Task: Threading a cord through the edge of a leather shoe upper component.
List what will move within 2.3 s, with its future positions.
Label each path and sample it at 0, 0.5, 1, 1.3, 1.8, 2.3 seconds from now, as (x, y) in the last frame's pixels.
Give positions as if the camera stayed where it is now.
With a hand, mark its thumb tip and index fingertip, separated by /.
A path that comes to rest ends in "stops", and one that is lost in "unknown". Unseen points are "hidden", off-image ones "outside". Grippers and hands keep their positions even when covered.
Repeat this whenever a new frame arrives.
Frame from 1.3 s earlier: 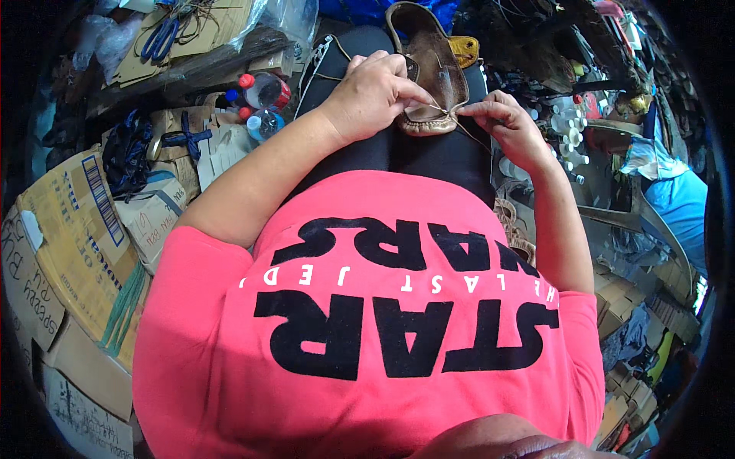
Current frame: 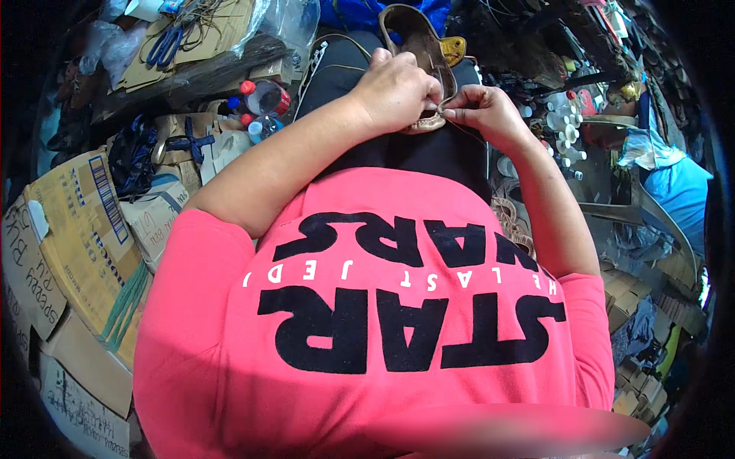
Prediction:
brown leather shoe upper: (423, 63) (419, 66) (416, 65) (414, 72) stops
left hand: (425, 106)/(427, 101) (422, 103)/(423, 101) (416, 106)/(419, 105) (322, 86)/(331, 87) (292, 87)/(289, 79) (401, 86)/(415, 65)
right hand: (447, 115)/(450, 113) (492, 122)/(495, 119) (462, 109)/(454, 105) (505, 116)/(500, 114) (508, 138)/(508, 134) (504, 125)/(499, 116)

